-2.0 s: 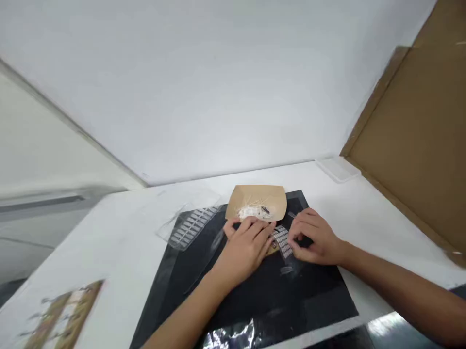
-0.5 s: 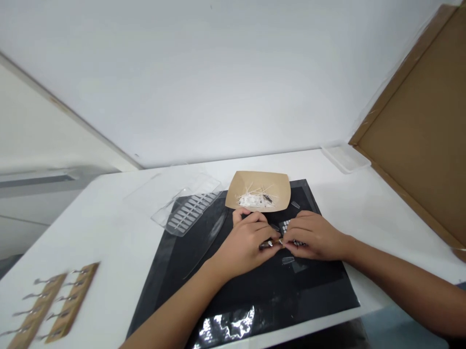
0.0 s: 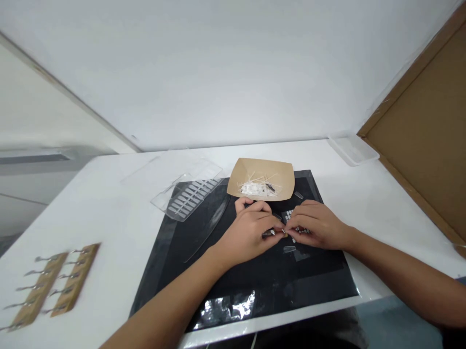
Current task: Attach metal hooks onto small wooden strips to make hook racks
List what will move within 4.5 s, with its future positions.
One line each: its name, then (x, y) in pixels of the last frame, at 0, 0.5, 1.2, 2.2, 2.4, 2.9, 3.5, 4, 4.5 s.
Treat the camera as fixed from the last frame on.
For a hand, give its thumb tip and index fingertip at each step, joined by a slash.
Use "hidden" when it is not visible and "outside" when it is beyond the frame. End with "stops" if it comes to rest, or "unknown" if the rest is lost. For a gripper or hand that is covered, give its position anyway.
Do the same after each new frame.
right hand: (289, 230)/(289, 231) (289, 231)/(288, 231) (288, 232)/(287, 232) (289, 235)/(287, 231) (288, 235)/(286, 228) (289, 234)/(287, 227) (289, 227)/(287, 224) (290, 224)/(287, 222) (292, 220)/(289, 219)

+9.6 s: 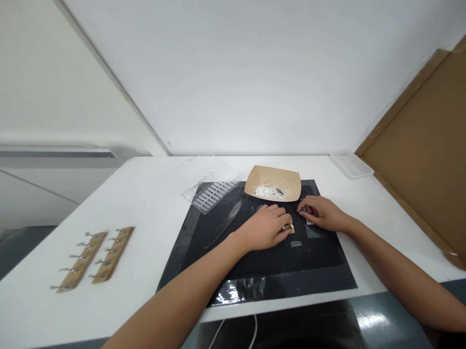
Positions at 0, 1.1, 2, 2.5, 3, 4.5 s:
clear sheet of white adhesive dots: (310, 216) (312, 212) (314, 215) (314, 212) (315, 208) (308, 222)
left hand: (292, 232)/(288, 229) (293, 233)/(288, 230) (292, 232)/(289, 230) (292, 233)/(288, 229) (293, 233)/(288, 230) (263, 189)/(259, 204)

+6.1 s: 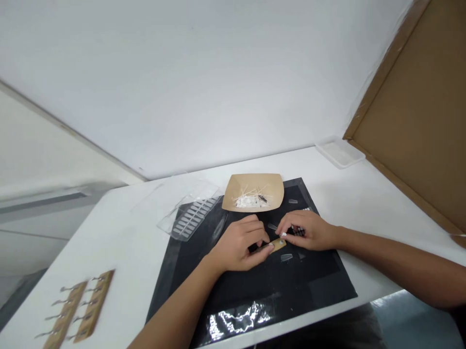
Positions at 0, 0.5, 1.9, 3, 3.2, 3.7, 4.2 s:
left hand: (272, 245)/(270, 247) (280, 245)/(287, 243) (283, 255)/(281, 258) (282, 255)/(286, 251) stops
right hand: (284, 238)/(282, 237) (285, 245)/(285, 245) (292, 253)/(289, 254) (292, 255)/(291, 256) stops

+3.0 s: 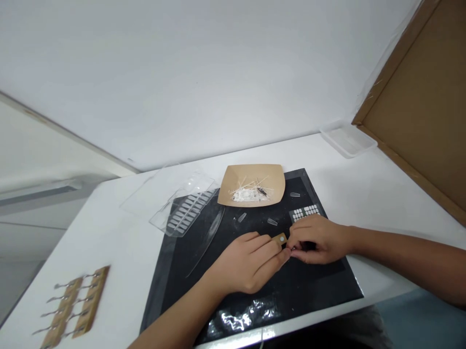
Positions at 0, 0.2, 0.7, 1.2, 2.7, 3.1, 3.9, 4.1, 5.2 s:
right hand: (293, 256)/(293, 256) (293, 257)/(293, 255) (293, 256)/(294, 255) (293, 255)/(294, 255) (292, 252)/(296, 250) (292, 252)/(295, 250) (292, 250)/(295, 248) (292, 251)/(298, 249) (291, 251)/(302, 247)

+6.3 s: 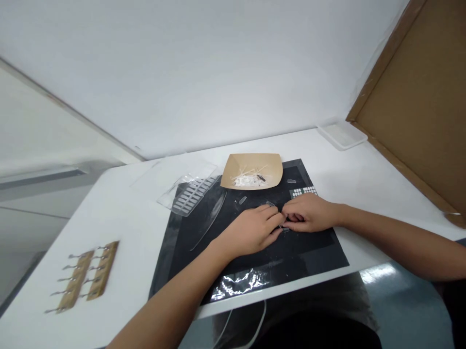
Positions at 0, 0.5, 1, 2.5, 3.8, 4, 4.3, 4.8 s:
left hand: (281, 230)/(279, 227) (281, 230)/(279, 227) (281, 230)/(278, 227) (279, 230)/(278, 226) (272, 214)/(277, 211) (270, 209)/(273, 208) (269, 211)/(272, 210) (267, 214)/(273, 217)
right hand: (285, 226)/(297, 222) (286, 226)/(295, 223) (285, 226)/(295, 223) (281, 224)/(291, 222) (279, 208)/(283, 214) (279, 206)/(280, 212) (277, 209)/(279, 212) (274, 216)/(280, 219)

